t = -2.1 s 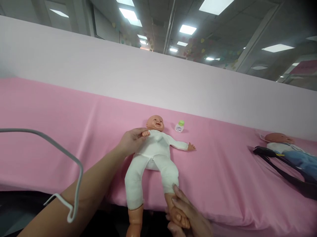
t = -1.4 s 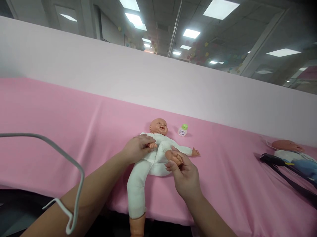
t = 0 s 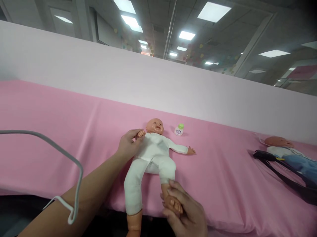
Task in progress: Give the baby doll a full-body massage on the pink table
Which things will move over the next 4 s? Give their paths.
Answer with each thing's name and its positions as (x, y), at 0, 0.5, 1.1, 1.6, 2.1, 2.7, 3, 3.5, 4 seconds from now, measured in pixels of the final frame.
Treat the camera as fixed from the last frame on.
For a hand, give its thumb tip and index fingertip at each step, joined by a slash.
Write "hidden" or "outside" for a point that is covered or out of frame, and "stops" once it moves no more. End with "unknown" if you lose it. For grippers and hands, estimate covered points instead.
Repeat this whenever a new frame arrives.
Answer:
left hand: (145, 136)/(145, 132) (149, 144)/(152, 141) (134, 129)/(133, 127) (122, 127)/(123, 131) (142, 134)/(141, 131) (148, 141)/(151, 137) (128, 128)/(128, 128) (117, 131)/(120, 132) (124, 129)/(122, 129)
right hand: (164, 212)/(167, 193) (162, 163)/(164, 153) (164, 226)/(169, 200) (166, 232)/(168, 211) (169, 201)/(171, 183) (165, 164)/(166, 153) (177, 183)/(174, 168) unknown

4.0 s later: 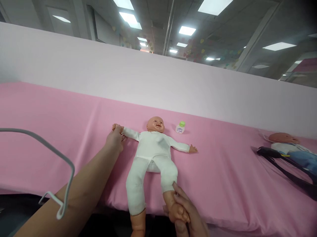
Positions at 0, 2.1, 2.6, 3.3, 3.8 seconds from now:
left hand: (124, 128)/(122, 128) (133, 128)/(130, 126) (150, 143)/(152, 139) (126, 127)/(124, 127) (128, 126)/(127, 126)

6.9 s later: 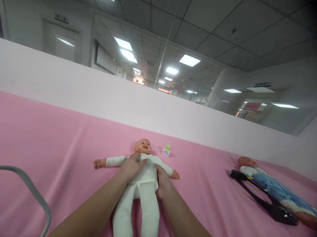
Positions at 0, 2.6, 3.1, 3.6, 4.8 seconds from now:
baby doll in white onesie: (141, 176) (136, 171) (137, 173) (137, 173) (134, 173)
right hand: (153, 162)/(145, 163) (158, 166)/(156, 160) (153, 165)/(152, 155) (141, 181)/(143, 158) (135, 186)/(136, 165)

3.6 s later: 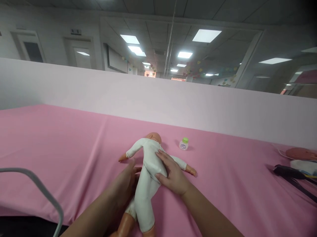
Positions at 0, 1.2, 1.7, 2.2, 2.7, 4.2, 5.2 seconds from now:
left hand: (137, 156)/(150, 169) (134, 182)/(139, 188) (140, 203)/(142, 186) (146, 191)/(150, 173) (149, 197)/(156, 178) (152, 171)/(155, 156) (152, 162)/(155, 153)
right hand: (157, 175)/(157, 152) (150, 180)/(150, 159) (158, 185)/(151, 161) (156, 192)/(149, 164) (160, 210)/(152, 183) (153, 172)/(157, 156) (154, 163)/(156, 152)

